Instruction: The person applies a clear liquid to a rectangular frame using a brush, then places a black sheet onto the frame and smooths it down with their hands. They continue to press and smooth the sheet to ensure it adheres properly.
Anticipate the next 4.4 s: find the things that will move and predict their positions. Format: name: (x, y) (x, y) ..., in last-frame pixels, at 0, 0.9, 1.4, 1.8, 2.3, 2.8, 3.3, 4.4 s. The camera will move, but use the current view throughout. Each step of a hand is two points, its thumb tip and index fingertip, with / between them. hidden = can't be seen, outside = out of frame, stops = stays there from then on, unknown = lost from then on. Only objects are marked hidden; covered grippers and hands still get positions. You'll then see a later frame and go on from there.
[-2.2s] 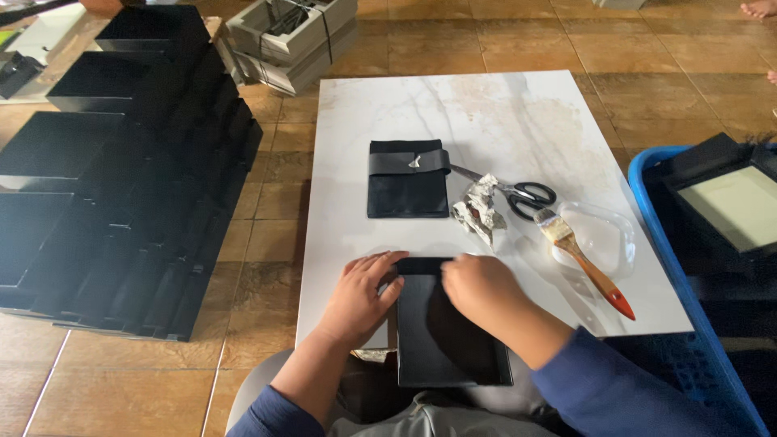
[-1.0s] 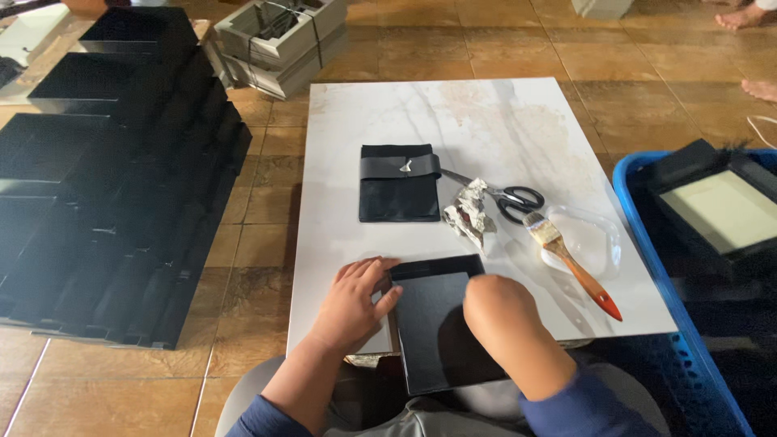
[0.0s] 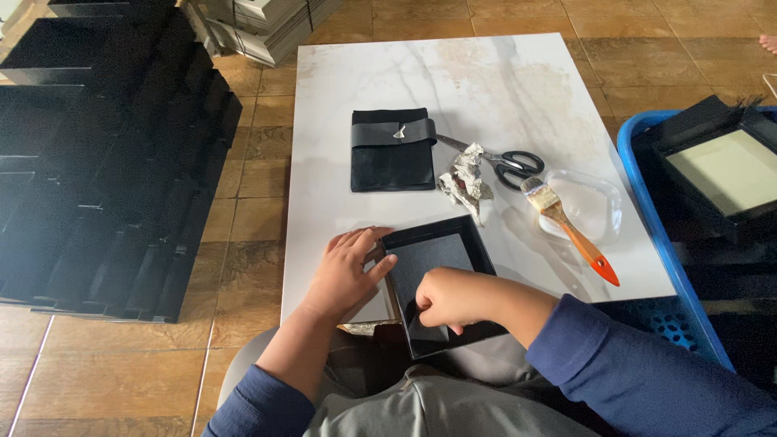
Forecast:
shallow black box tray: (441, 285) (445, 289) (444, 288) (441, 288) (446, 288) (444, 288) (444, 289) (432, 268)
small gray scraper: hidden hidden hidden hidden hidden (419, 333) hidden (445, 260)
left hand: (398, 259)/(391, 229) (398, 259)/(389, 232) (398, 259)/(387, 234) (398, 257)/(388, 234) (396, 259)/(388, 233) (397, 258)/(387, 233) (398, 259)/(388, 233) (385, 281)/(377, 263)
right hand: (427, 321)/(445, 326) (442, 272)/(446, 272) (444, 298)/(455, 300) (440, 311)/(457, 310) (424, 262)/(425, 259) (430, 326)/(434, 336) (468, 297)/(475, 303) (453, 258)/(447, 260)

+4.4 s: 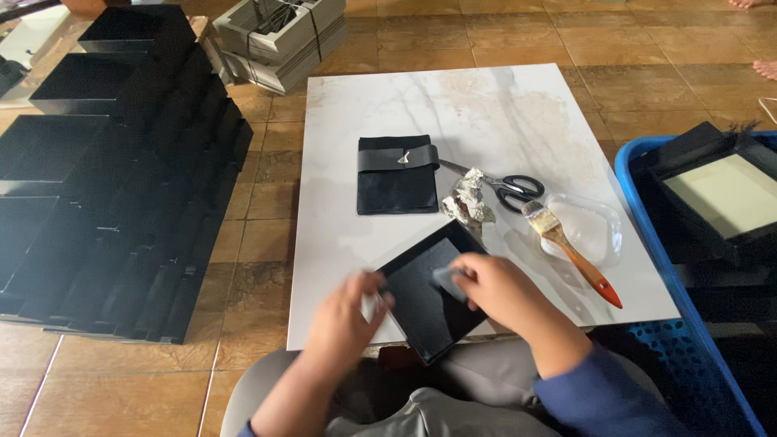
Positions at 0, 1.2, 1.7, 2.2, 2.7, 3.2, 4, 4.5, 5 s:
shallow black box tray: (435, 290) (451, 305) stops
small gray scraper: (448, 282) hidden hidden hidden hidden hidden (409, 311) (406, 308) hidden
left hand: (389, 302)/(381, 285) (391, 312)/(398, 276) stops
right hand: (456, 280)/(450, 282) (429, 288)/(426, 291) (422, 310)/(428, 314) (429, 315)/(432, 320) (422, 292)/(432, 301) (414, 314)/(412, 316) (409, 318)/(409, 316) (405, 316)/(413, 316) (438, 287)/(440, 291)

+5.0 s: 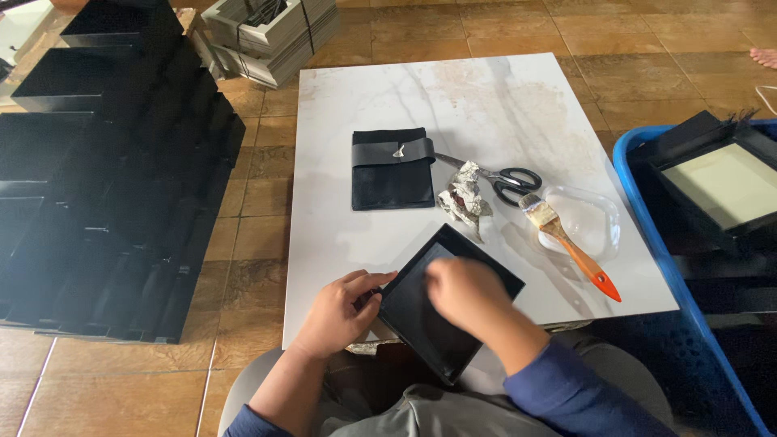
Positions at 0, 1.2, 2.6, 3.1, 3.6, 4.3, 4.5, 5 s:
shallow black box tray: (449, 302) (450, 302) (432, 279) (442, 298) (444, 307) (447, 301) stops
left hand: (377, 300)/(394, 278) (379, 297)/(398, 276) (376, 269)/(373, 239) (378, 277)/(373, 271) (378, 290)/(391, 263) (379, 296)/(391, 264) stops
right hand: (434, 282)/(437, 286) (512, 283)/(501, 293) (422, 245)/(429, 246) (412, 276)/(415, 279) (416, 320)/(415, 330) (445, 262)/(432, 268) (455, 269)/(448, 273) (448, 259)/(443, 263)

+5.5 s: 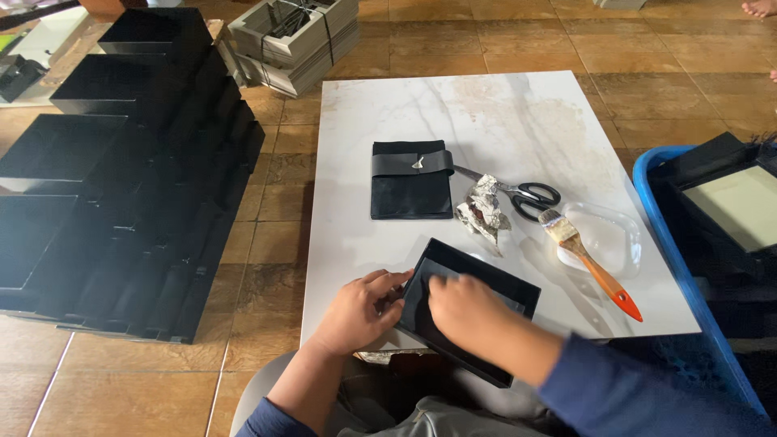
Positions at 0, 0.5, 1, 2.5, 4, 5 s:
shallow black box tray: (467, 311) (466, 310) (465, 318) (472, 313) (470, 314) (446, 314)
small gray scraper: hidden hidden hidden (464, 330) hidden (501, 290)
left hand: (402, 306)/(410, 278) (402, 306)/(408, 278) (398, 298)/(416, 274) (401, 300)/(417, 272) (405, 301)/(419, 270) (375, 320)/(385, 290)
right hand: (436, 304)/(442, 310) (431, 291)/(436, 295) (473, 286)/(469, 289) (465, 335)/(493, 333) (446, 303)/(456, 312) (515, 301)/(518, 294)

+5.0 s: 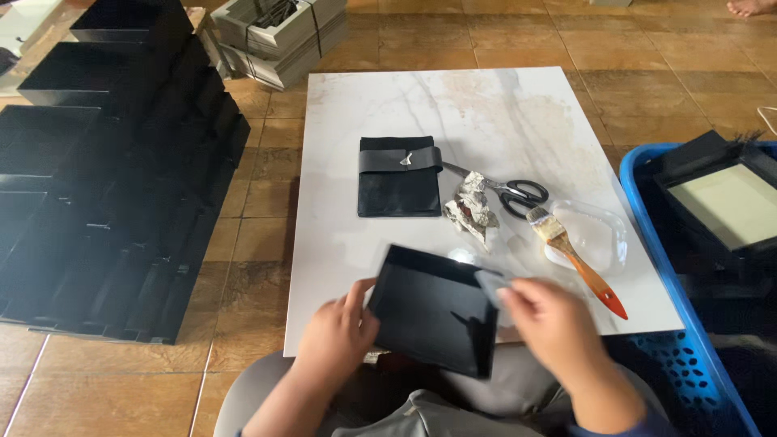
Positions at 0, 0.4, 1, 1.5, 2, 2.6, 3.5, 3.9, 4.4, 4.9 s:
shallow black box tray: (435, 310) (441, 304) (451, 298) (451, 300) (449, 294) (446, 296) (452, 299) (451, 300) (449, 291) (458, 302)
small gray scraper: (490, 285) (464, 283) hidden hidden hidden hidden hidden hidden hidden (456, 328)
left hand: (362, 316)/(372, 285) (383, 301)/(386, 280) (381, 294)/(394, 279) (382, 297)/(398, 276) (382, 296)/(397, 276) (382, 296)/(397, 277) (383, 297)/(399, 276) (382, 298)/(399, 277) (390, 303)/(401, 280) (416, 312)/(416, 264)
right hand: (504, 297)/(507, 289) (479, 300)/(464, 280) (414, 303)/(426, 308) (434, 292)/(433, 296) (467, 253)/(459, 261) (492, 268)/(487, 276) (454, 335)/(464, 348) (469, 330)/(471, 339) (497, 267)/(499, 281) (468, 339)/(476, 345)

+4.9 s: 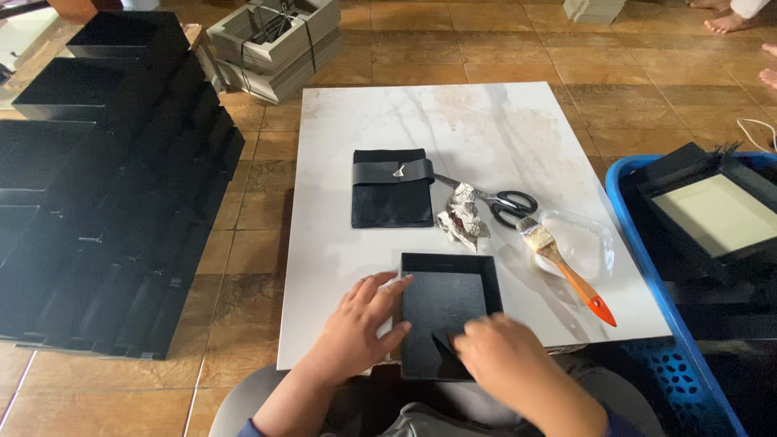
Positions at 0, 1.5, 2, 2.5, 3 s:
shallow black box tray: (452, 316) (457, 311) (460, 311) (461, 310) (436, 317)
small gray scraper: (450, 341) (475, 323) (476, 315) (477, 306) (478, 295)
left hand: (410, 326)/(409, 278) (416, 327)/(414, 280) (421, 329)/(414, 277) (418, 328)/(414, 276) (389, 334)/(388, 291)
right hand: (462, 352)/(470, 358) (493, 332)/(495, 338) (444, 319)/(438, 324) (488, 320)/(487, 323) (492, 298)/(498, 309)

